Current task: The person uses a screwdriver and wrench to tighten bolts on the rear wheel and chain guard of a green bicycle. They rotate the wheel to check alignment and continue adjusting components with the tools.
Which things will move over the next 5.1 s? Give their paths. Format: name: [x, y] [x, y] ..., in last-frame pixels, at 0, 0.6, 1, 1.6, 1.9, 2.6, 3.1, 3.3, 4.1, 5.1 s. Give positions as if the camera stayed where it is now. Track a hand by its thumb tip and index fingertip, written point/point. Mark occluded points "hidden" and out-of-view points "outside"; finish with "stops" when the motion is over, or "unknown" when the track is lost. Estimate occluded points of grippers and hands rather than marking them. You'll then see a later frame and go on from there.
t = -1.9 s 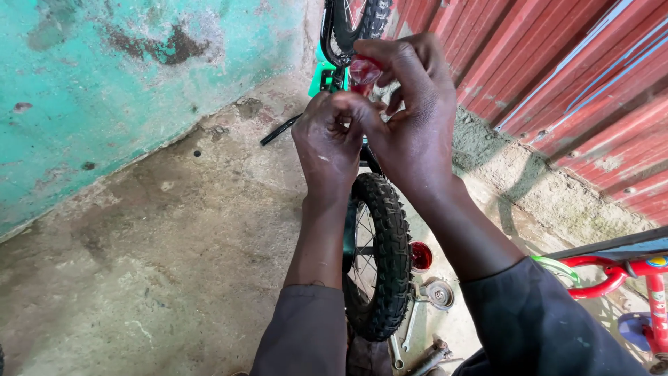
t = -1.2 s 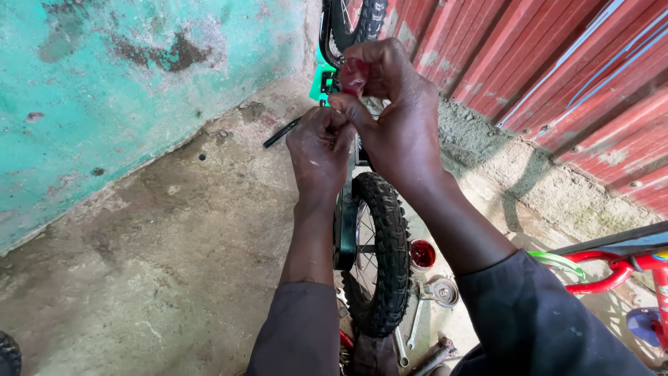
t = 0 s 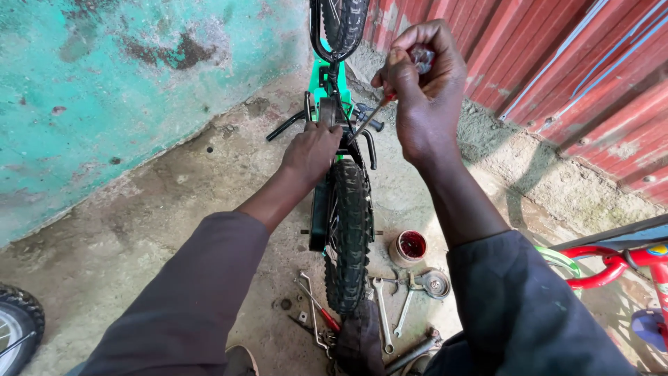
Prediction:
red-handled screwdriver: [386, 99] [406, 116] [340, 91] [287, 104] [281, 108] [253, 112] [242, 105] [259, 110] [260, 101] [309, 113]
green child's bicycle: [340, 146] [342, 141] [331, 134] [321, 136] [321, 138] [322, 141] [325, 141] [325, 140] [326, 137] [325, 151]
left hand: [322, 138]/[337, 130] [324, 134]/[329, 137] [325, 152]/[320, 139] [329, 153]/[320, 140] [329, 153]/[320, 141] [329, 153]/[322, 140] [329, 152]/[323, 140] [330, 152]/[323, 140] [328, 151]/[323, 140] [297, 164]/[300, 164]
right hand: [394, 51]/[398, 52] [426, 60]/[427, 65] [361, 55]/[356, 38] [295, 71]/[295, 64] [285, 75]/[286, 70] [220, 107]/[229, 92] [235, 91]/[239, 86] [235, 100]/[247, 88] [257, 84]/[246, 79] [310, 73]/[314, 67]

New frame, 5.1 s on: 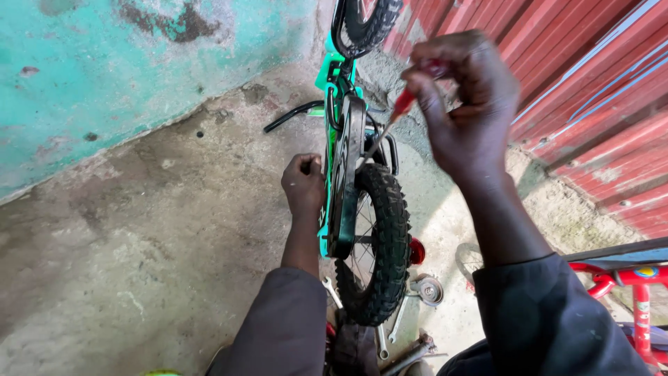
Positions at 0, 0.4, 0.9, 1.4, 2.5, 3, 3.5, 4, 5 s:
red-handled screwdriver: [398, 111] [322, 195] [296, 248] [305, 253] [337, 140] [326, 183] [327, 194] [335, 206] [290, 219]
green child's bicycle: [353, 148] [353, 148] [353, 148] [353, 148] [354, 141] [353, 144] [350, 143] [361, 146] [352, 80]
left hand: [317, 158]/[321, 158] [291, 254]/[294, 256] [280, 270]/[281, 275] [299, 225]/[309, 233] [355, 164]/[334, 162] [336, 181]/[333, 199] [338, 182]/[338, 201] [339, 185]/[336, 215] [319, 180]/[289, 184]
right hand: [409, 65]/[418, 59] [315, 197]/[327, 182] [289, 238]/[298, 245] [304, 233]/[301, 218] [360, 187]/[389, 172] [357, 177]/[384, 171] [383, 146]/[389, 166] [369, 104]/[374, 108] [418, 37]/[370, 80]

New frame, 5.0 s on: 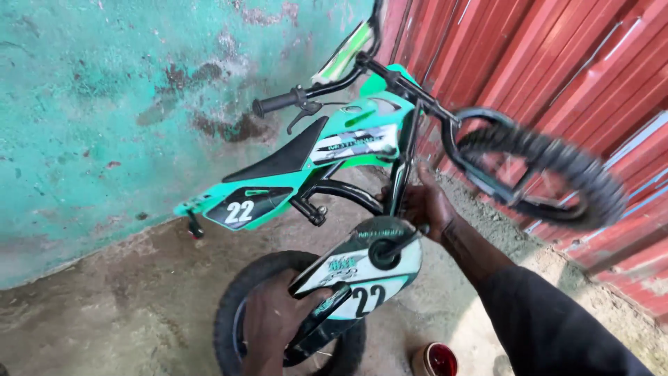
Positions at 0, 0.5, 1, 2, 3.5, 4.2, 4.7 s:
red-handled screwdriver: [298, 323] [274, 329] [291, 308] [337, 252] [374, 246] [365, 306] [366, 304]
green child's bicycle: [365, 193] [352, 253] [374, 290] [375, 277] [360, 294] [344, 288] [343, 281]
left hand: [329, 290]/[300, 290] [315, 328]/[299, 317] [314, 347]/[304, 336] [342, 251]/[329, 261] [296, 299]/[275, 303] [300, 288]/[273, 291] [303, 288]/[281, 285]
right hand: [424, 163]/[383, 193] [412, 214]/[372, 226] [427, 269]/[401, 275] [407, 281]/[396, 284] [384, 261]/[386, 249] [373, 298]/[379, 297] [371, 296]/[379, 293]

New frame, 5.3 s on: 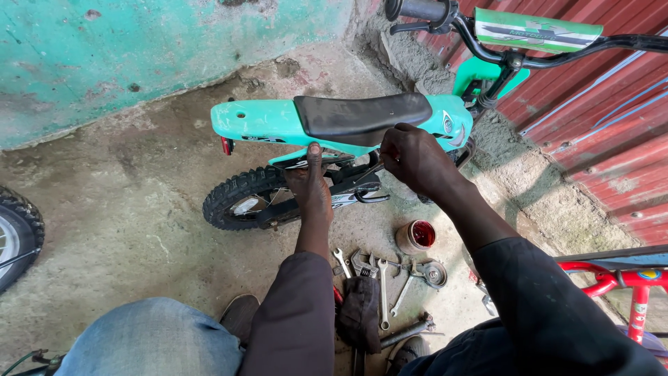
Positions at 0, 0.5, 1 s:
left hand: [318, 157]/[293, 157] [319, 154]/[290, 155] [314, 154]/[307, 167]

